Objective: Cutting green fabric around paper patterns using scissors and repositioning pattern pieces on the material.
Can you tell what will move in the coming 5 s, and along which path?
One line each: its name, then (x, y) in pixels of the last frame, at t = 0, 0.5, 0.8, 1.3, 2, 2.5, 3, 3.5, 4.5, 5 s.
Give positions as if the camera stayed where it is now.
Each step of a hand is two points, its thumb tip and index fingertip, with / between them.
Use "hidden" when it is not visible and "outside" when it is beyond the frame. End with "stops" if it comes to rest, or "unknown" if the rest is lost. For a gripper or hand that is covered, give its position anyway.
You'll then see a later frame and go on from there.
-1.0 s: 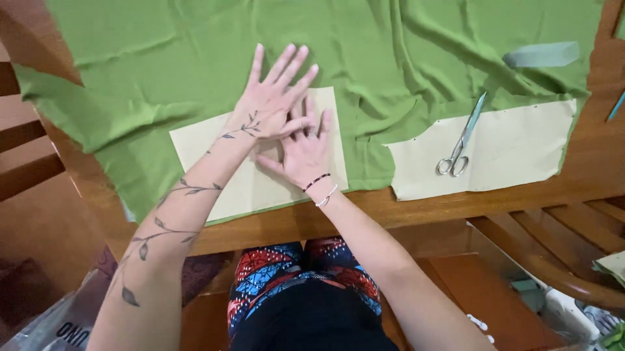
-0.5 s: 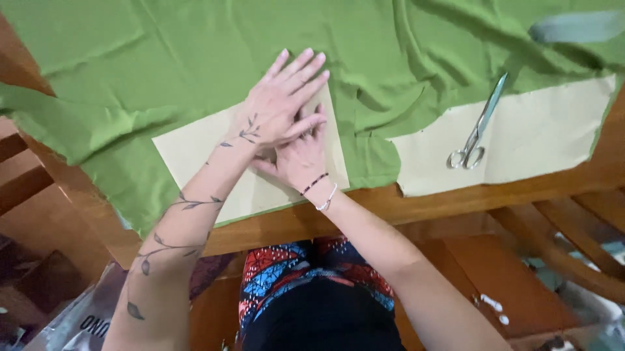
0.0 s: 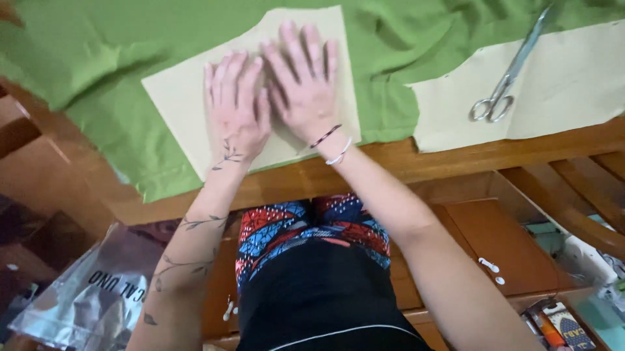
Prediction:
translucent plastic pin box: outside outside outside outside outside outside (264, 100) (237, 103) (233, 110) (222, 57)
left hand: (265, 89)/(260, 62) (265, 152)/(258, 113) (223, 159)/(225, 133) (228, 157)/(223, 130) (340, 59)/(342, 48) (356, 88)/(344, 38) (328, 103)/(314, 68) (302, 95)/(290, 71) (334, 66)/(349, 44) (342, 84)/(346, 53)
right hand: (268, 79)/(269, 42) (285, 77)/(277, 52) (284, 81)/(275, 57) (283, 102)/(296, 51) (347, 93)/(348, 88) outside (287, 119)/(289, 84) (250, 116)/(226, 100) (234, 128)/(210, 111) unknown

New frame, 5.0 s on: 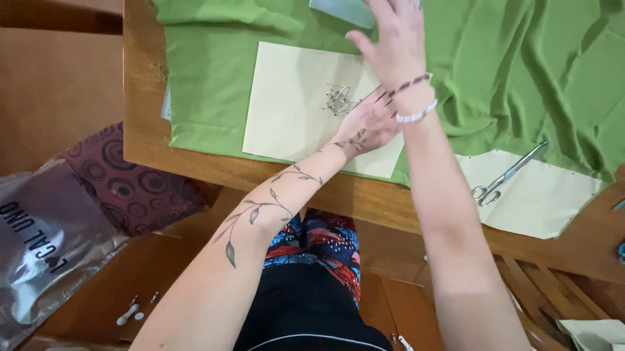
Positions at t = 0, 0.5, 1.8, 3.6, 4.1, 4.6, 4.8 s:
translucent plastic pin box: (321, 54) (341, 6) (347, 39) hidden hidden hidden hidden
bunch of sewing pins: (339, 99) (331, 93) (362, 95) (348, 91) stops
left hand: (403, 120)/(416, 100) (392, 137)/(402, 124) (343, 44)/(359, 22) unknown

